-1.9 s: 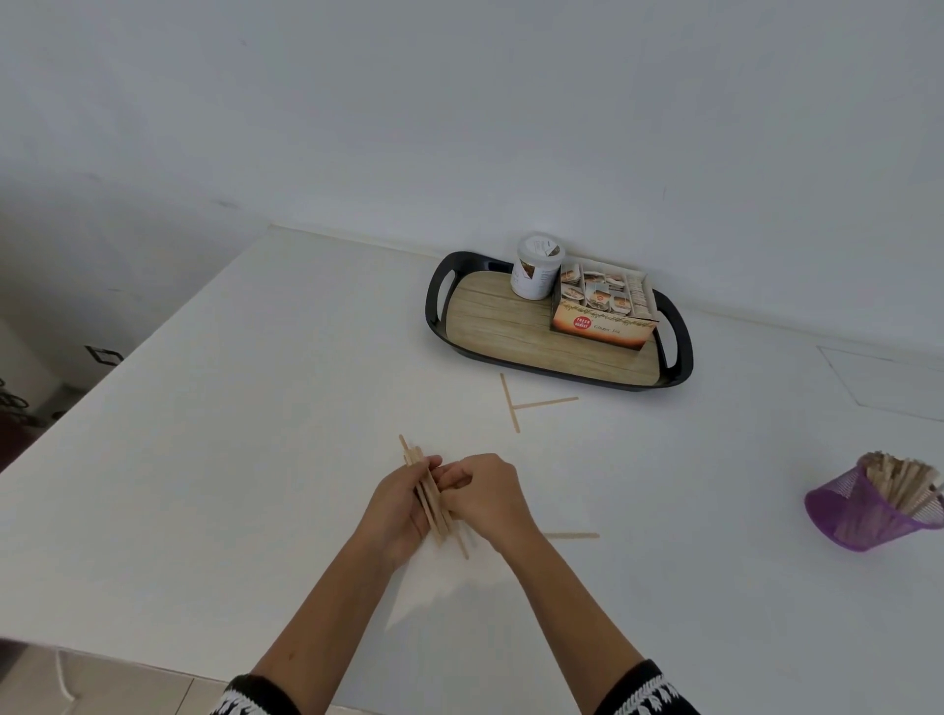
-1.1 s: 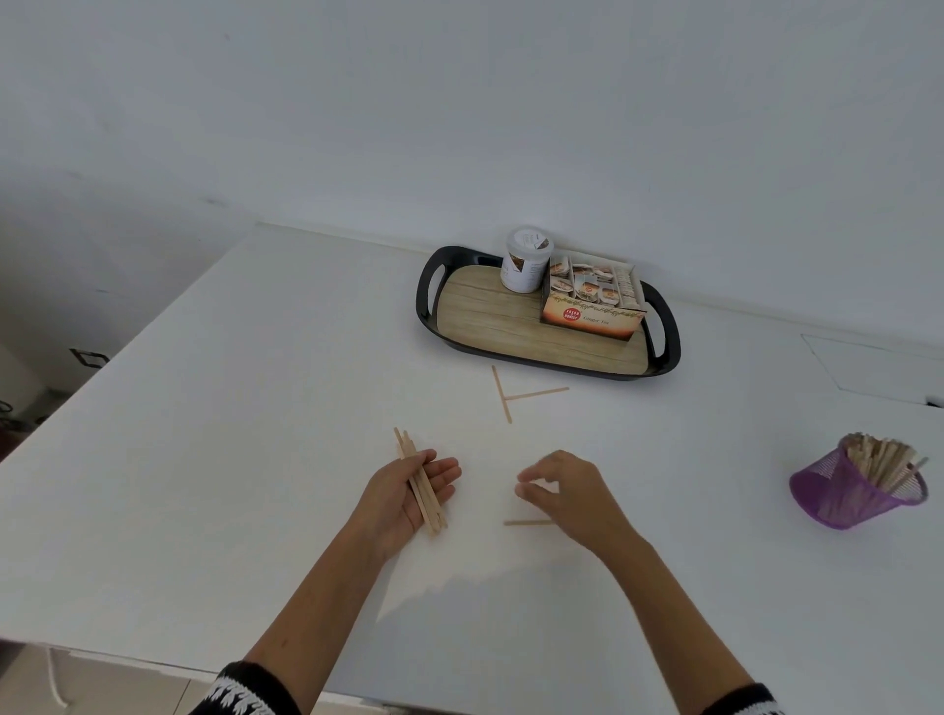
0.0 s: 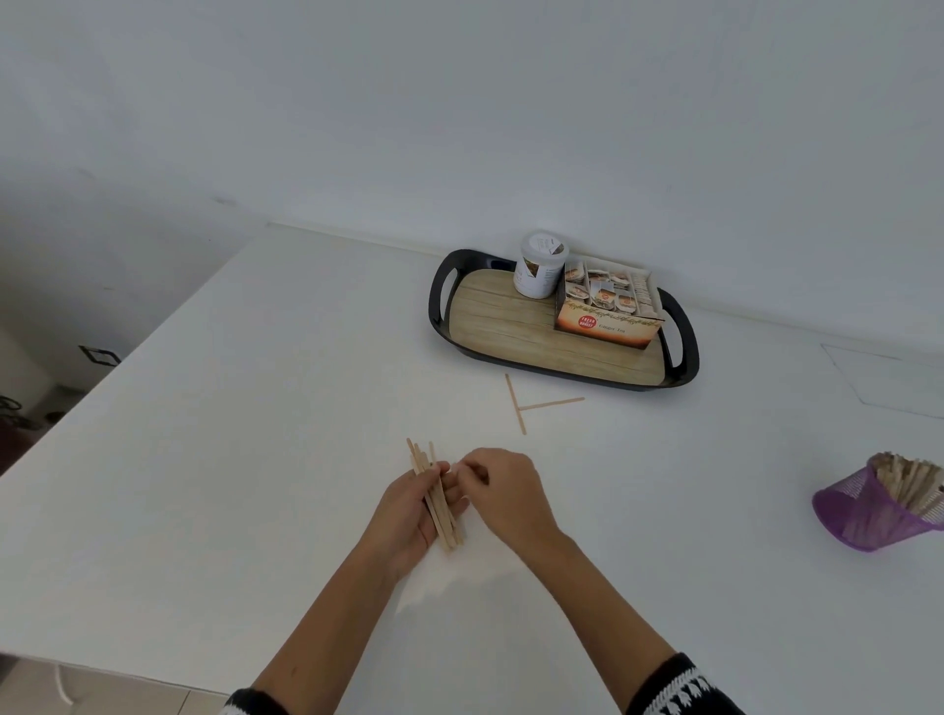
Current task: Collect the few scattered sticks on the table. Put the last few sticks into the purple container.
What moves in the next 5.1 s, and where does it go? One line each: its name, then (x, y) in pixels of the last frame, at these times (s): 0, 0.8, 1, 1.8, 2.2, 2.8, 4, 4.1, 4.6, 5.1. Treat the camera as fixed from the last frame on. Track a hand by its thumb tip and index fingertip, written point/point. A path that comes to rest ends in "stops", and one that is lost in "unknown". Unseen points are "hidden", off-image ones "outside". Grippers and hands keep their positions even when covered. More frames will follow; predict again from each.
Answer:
bundle of wooden sticks: (435, 498) (436, 499) (436, 499) (452, 496) (438, 438) (449, 458) (726, 502) (747, 502) outside hidden
single wooden stick: (516, 404) (505, 415) (504, 435) hidden hidden hidden hidden hidden hidden hidden
single wooden stick: (553, 402) (546, 427) hidden hidden hidden hidden hidden hidden hidden hidden
left hand: (439, 469)/(457, 471) (433, 459)/(450, 472) (435, 460)/(452, 472) (449, 455)/(466, 469) (470, 420)/(439, 460) (473, 441)/(438, 477) (706, 502)/(707, 520) (724, 499)/(725, 516) (743, 527)/(698, 498) (733, 526)/(699, 505)
right hand: (459, 462)/(460, 479) (537, 433)/(526, 432) (533, 446)/(526, 436) (458, 488)/(467, 483) (540, 524)/(537, 528) (534, 533)/(531, 536) (759, 499)/(740, 497) (807, 492)/(791, 488) outside outside

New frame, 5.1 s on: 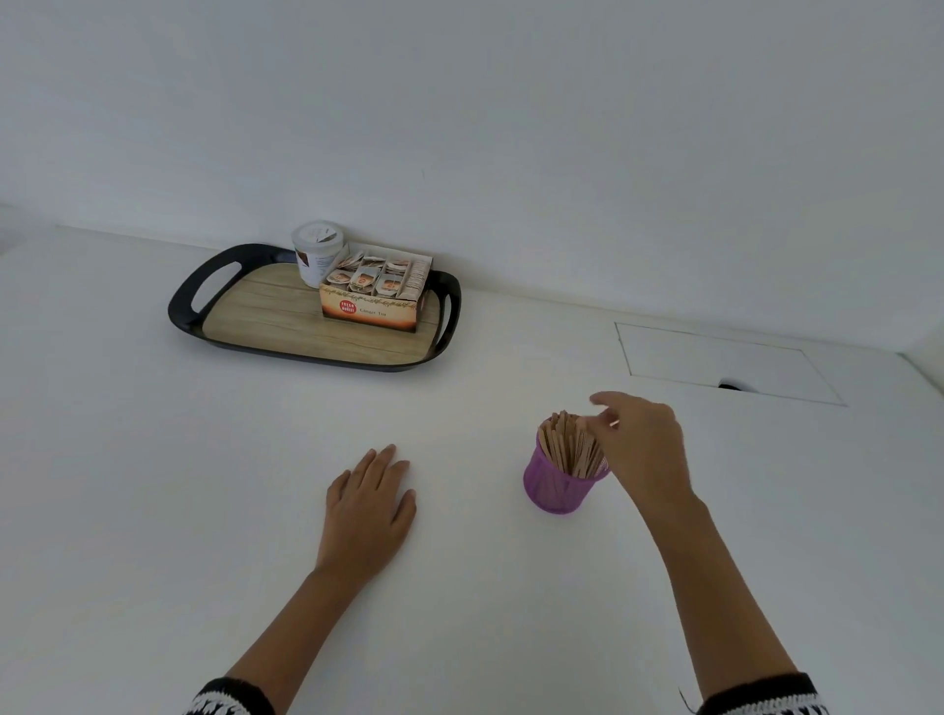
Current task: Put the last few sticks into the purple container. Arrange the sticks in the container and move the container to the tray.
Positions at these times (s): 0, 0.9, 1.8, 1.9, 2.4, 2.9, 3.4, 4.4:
purple mesh container of sticks: (565, 467) (542, 455) (506, 466) (505, 459) (514, 457) (514, 460) (495, 456) (510, 460)
left hand: (406, 494)/(401, 478) (403, 490)/(401, 473) (537, 512)/(490, 426) (546, 502)/(496, 419) (542, 494)/(510, 430) (538, 496)/(510, 424) (486, 505)/(465, 442) (476, 502)/(455, 442)
right hand: (588, 409)/(601, 391) (499, 468)/(573, 423) (474, 439)/(513, 397) (481, 426)/(498, 399) (526, 442)/(518, 433) (514, 437)/(553, 390) (458, 486)/(513, 422) (470, 477)/(532, 427)

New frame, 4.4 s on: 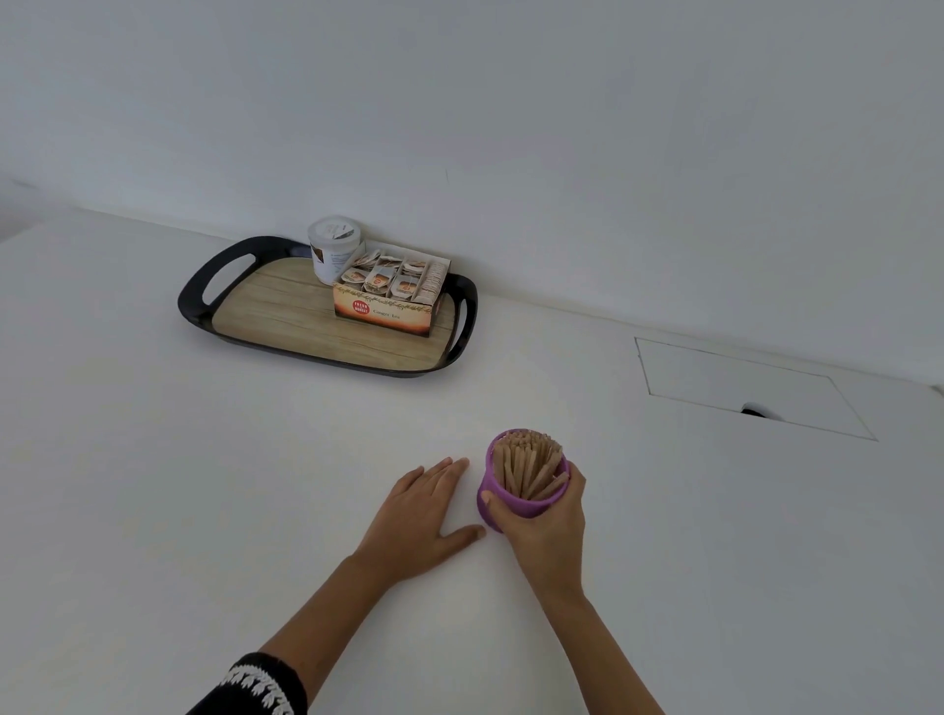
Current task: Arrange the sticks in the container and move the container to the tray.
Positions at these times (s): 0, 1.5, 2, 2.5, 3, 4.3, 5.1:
purple mesh container of sticks: (522, 481) (484, 504) (473, 515) (392, 505) (258, 369) (267, 278) (285, 243)
left hand: (484, 524)/(464, 457) (499, 560)/(484, 477) (483, 577)/(473, 486) (371, 554)/(380, 484) (110, 409)/(132, 392) (144, 333)/(162, 313) (147, 341)/(161, 326)
right hand: (480, 499)/(548, 448) (500, 458)/(491, 461) (476, 475)/(507, 425) (342, 532)/(424, 473) (208, 374)/(291, 342) (236, 301)/(287, 286) (264, 266)/(305, 266)

